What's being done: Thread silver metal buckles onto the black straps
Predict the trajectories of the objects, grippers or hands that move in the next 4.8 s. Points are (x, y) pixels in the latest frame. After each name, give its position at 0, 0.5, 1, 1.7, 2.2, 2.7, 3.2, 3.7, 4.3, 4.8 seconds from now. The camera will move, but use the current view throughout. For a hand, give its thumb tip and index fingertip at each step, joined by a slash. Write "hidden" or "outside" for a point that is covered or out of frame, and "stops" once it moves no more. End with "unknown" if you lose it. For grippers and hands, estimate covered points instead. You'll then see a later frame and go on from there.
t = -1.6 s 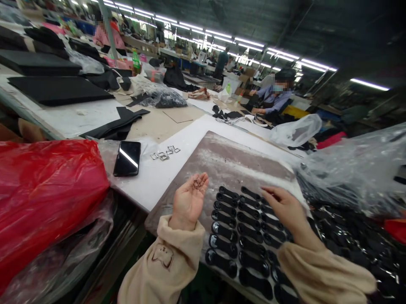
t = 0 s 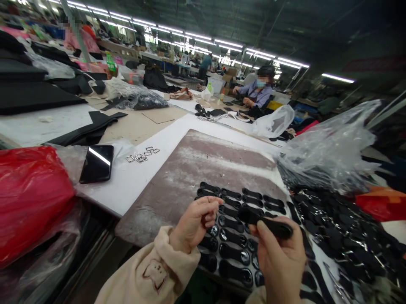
black strap: (265, 222) (254, 244) (263, 259) (257, 255) (259, 264) (258, 269) (257, 255) (251, 251) stops
left hand: (219, 204)/(223, 203) (252, 245)/(248, 220) (259, 259)/(256, 238) (254, 258)/(252, 235) (255, 266)/(255, 244) (260, 278)/(260, 256) (252, 255)/(250, 235) (255, 258)/(253, 239) (251, 248)/(249, 233) (251, 240)/(249, 236)
right hand: (260, 223)/(273, 219) (252, 238)/(247, 231) (262, 243)/(255, 253) (255, 250)/(248, 258) (256, 259)/(253, 268) (254, 268)/(264, 278) (249, 260)/(243, 247) (248, 257)/(242, 236) (252, 258)/(249, 248) (245, 252)/(246, 235)

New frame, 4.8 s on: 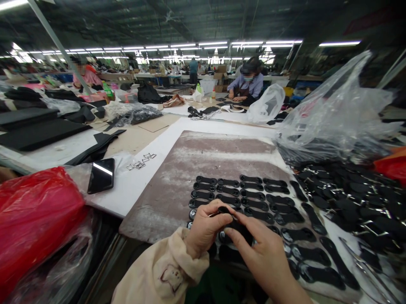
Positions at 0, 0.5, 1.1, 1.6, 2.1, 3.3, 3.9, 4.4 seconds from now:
black strap: (237, 225) (246, 218) (224, 214) (234, 217) (236, 221) (232, 219) (244, 220) (235, 210)
silver metal buckle: hidden (212, 211) (219, 212) (226, 213) (230, 215) (230, 220) hidden hidden
left hand: (233, 216)/(233, 213) (204, 190)/(225, 193) (219, 201)/(214, 189) (223, 218)/(228, 190) (229, 215)/(232, 207) (234, 220)/(226, 209) (240, 225)/(234, 212) (233, 214)/(228, 204)
right hand: (231, 229)/(231, 213) (243, 218)/(239, 210) (231, 221)/(223, 214) (231, 219)/(230, 214) (233, 225)/(233, 209) (231, 244)/(254, 190) (244, 217)/(263, 184) (240, 215)/(241, 201)

